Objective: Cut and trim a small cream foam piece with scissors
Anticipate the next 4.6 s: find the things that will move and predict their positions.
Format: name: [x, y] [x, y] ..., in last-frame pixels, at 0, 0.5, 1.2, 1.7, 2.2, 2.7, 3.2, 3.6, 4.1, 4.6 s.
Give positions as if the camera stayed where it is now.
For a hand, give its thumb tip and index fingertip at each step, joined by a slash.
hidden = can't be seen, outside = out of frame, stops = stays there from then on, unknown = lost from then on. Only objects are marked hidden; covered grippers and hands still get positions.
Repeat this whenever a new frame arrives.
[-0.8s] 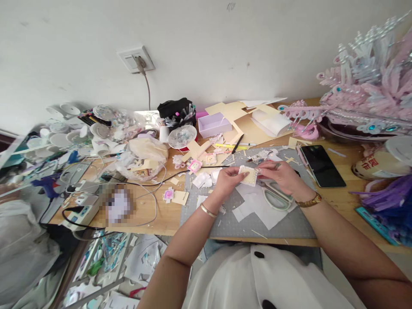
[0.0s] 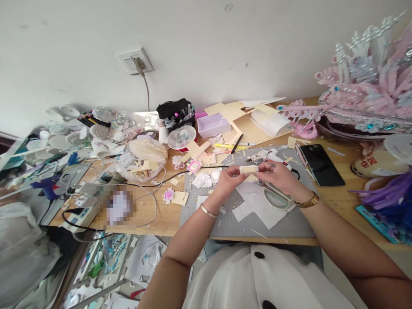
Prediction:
small cream foam piece: [249, 172] [252, 179] [254, 184] [255, 184] [255, 184] [255, 185] [255, 185] [253, 182] [247, 174] [245, 171]
white hot glue gun: [274, 157] [274, 157] [274, 157] [274, 157] [274, 157] [274, 157] [274, 157] [274, 157] [274, 157] [287, 151]
left hand: [252, 174]/[247, 172] [253, 177]/[249, 178] [255, 182]/[251, 182] [256, 182]/[252, 182] [256, 182]/[252, 181] [256, 184]/[252, 182] [256, 183]/[251, 182] [254, 180]/[251, 180] [248, 172]/[245, 173] [245, 169]/[241, 170]
right hand: [253, 174]/[258, 176] [254, 175]/[256, 175] [255, 173]/[253, 175] [254, 174]/[252, 175] [254, 175]/[252, 176] [255, 175]/[257, 176] [255, 175]/[254, 178] [262, 163]/[259, 165] [268, 161]/[277, 159] [275, 157]/[280, 154]

